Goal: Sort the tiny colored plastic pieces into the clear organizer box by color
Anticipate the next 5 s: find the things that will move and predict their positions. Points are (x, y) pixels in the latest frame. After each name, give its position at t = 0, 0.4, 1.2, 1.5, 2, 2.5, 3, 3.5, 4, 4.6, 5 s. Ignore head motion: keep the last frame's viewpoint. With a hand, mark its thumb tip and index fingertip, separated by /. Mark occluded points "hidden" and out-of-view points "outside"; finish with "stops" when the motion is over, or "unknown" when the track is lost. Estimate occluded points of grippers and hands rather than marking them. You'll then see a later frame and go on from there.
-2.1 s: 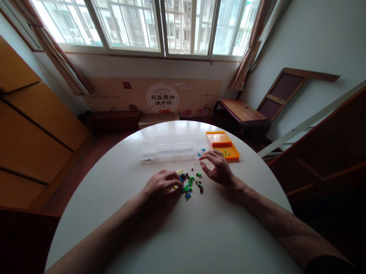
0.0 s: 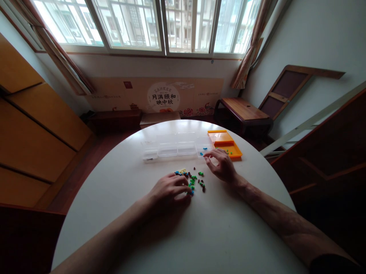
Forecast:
tiny blue plastic piece: (192, 193) (189, 189) (189, 179) (200, 160) (208, 153) hidden hidden hidden hidden hidden hidden
tiny blue plastic piece: hidden hidden hidden hidden hidden (187, 183) (190, 181) (198, 166) (205, 156) hidden hidden
left hand: (190, 195)/(192, 194) (188, 186)/(189, 187) (188, 181)/(188, 182) (184, 188)/(184, 188) (184, 190)/(186, 190) (186, 183)/(187, 183) (188, 185)/(188, 186) (184, 179)/(187, 178) (179, 178)/(182, 177) (182, 181)/(184, 181) (183, 180)/(184, 181)
right hand: (207, 158)/(205, 159) (201, 169)/(198, 170) (194, 185)/(190, 182) (203, 163)/(202, 161) (209, 154)/(208, 151) (201, 169)/(199, 169) (193, 187)/(192, 185) (202, 167)/(201, 168) (207, 158)/(205, 157) (196, 187)/(193, 188) (197, 189)/(192, 188)

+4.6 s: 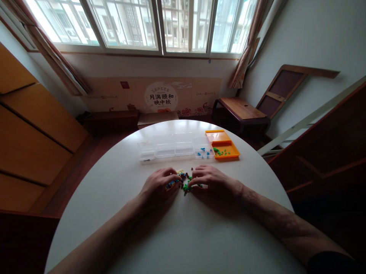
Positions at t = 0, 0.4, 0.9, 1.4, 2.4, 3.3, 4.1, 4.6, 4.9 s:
tiny blue plastic piece: hidden hidden (190, 186) (196, 166) hidden hidden hidden hidden hidden
tiny blue plastic piece: hidden hidden hidden hidden hidden (193, 196) (192, 177) (206, 152) hidden
left hand: (179, 182)/(181, 182) (179, 181)/(181, 182) (180, 181)/(181, 182) (180, 182)/(181, 182) (179, 182)/(181, 182) (179, 181)/(181, 182) (177, 179)/(178, 178) (170, 173)/(172, 173) (174, 181)/(176, 180)
right hand: (193, 189)/(190, 190) (193, 190)/(189, 190) (192, 189)/(190, 190) (198, 167)/(198, 169) (192, 188)/(188, 184) (195, 183)/(193, 183) (194, 180)/(193, 180) (209, 153)/(206, 150) (205, 159)/(202, 156)

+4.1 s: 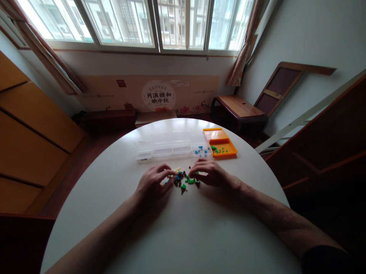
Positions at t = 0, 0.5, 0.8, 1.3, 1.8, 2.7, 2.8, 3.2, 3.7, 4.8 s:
tiny blue plastic piece: (189, 176) (203, 150) hidden hidden hidden hidden hidden hidden hidden hidden
tiny blue plastic piece: hidden hidden hidden hidden (174, 179) (183, 180) (184, 180) (196, 157) hidden hidden
left hand: (174, 177)/(175, 177) (166, 172)/(169, 172) (171, 180)/(173, 178) (172, 181)/(174, 179) (174, 179)/(174, 181) (183, 184)/(181, 183) (184, 184)/(182, 184) (174, 178)/(173, 180) (173, 178)/(178, 176) (180, 180)/(178, 179)
right hand: (191, 178)/(190, 178) (206, 151)/(203, 148) (202, 157)/(199, 154) (199, 160)/(196, 158) (198, 162)/(195, 160) (187, 184)/(184, 181) (187, 184)/(184, 181) (198, 159)/(198, 159) (202, 156)/(201, 152) (189, 180)/(188, 178)

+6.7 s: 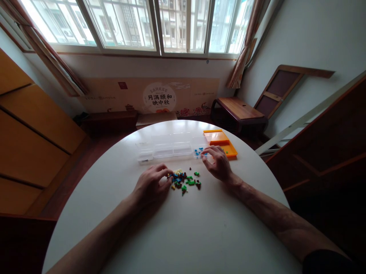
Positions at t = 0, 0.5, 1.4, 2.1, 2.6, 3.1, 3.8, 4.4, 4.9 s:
tiny blue plastic piece: hidden hidden hidden (173, 177) (186, 180) (189, 173) (201, 154) hidden hidden
tiny blue plastic piece: hidden hidden hidden hidden hidden hidden (173, 177) (185, 176) (194, 161)
left hand: (170, 177)/(172, 176) (171, 178)/(171, 177) (170, 179)/(170, 178) (174, 176)/(173, 178) (180, 180)/(179, 179) (181, 180)/(178, 179) (171, 176)/(172, 177) (183, 178)/(182, 181) (173, 173)/(171, 176)

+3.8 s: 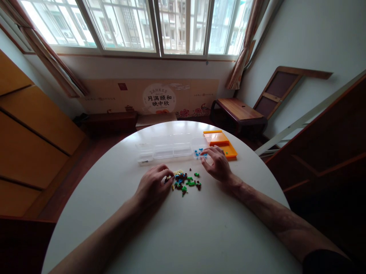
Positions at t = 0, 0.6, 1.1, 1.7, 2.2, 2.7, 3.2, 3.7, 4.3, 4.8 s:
tiny blue plastic piece: (173, 178) (186, 177) (194, 162) (204, 153) hidden hidden hidden hidden hidden hidden
tiny blue plastic piece: hidden hidden hidden hidden (174, 174) (183, 178) (185, 179) (202, 155) hidden hidden
left hand: (172, 177)/(172, 178) (183, 179)/(182, 182) (174, 174)/(172, 177) (176, 179)/(176, 178) (173, 175)/(173, 176) (181, 179)/(180, 181) (181, 180)/(182, 181) (168, 182)/(172, 179) (166, 185)/(163, 185) (168, 183)/(165, 184)
right hand: (203, 158)/(201, 157) (189, 182)/(186, 180) (196, 162)/(195, 163) (206, 154)/(204, 155) (202, 159)/(200, 159) (188, 183)/(186, 180) (188, 183)/(186, 181) (204, 155)/(203, 154) (202, 159)/(200, 158) (201, 161)/(198, 158)

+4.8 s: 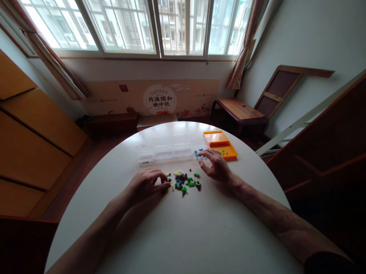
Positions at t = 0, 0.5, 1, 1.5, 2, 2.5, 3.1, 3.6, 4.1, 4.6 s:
tiny blue plastic piece: (169, 183) (174, 179) (184, 182) (184, 182) (189, 178) (206, 154) hidden hidden hidden hidden
tiny blue plastic piece: hidden hidden hidden hidden hidden hidden hidden (166, 175) (176, 174) (183, 181)
left hand: (168, 183)/(165, 184) (175, 179)/(172, 181) (181, 186)/(182, 185) (181, 186)/(182, 185) (180, 183)/(181, 183) (162, 179)/(163, 180) (163, 181)/(162, 180) (164, 176)/(164, 178) (176, 176)/(175, 176) (185, 185)/(182, 183)
right hand: (201, 162)/(198, 158) (194, 173)/(189, 168) (187, 186)/(185, 183) (187, 186)/(186, 184) (190, 180)/(190, 179) (205, 153)/(207, 154) (204, 155)/(204, 157) (205, 156)/(204, 158) (191, 177)/(188, 175) (187, 185)/(185, 184)

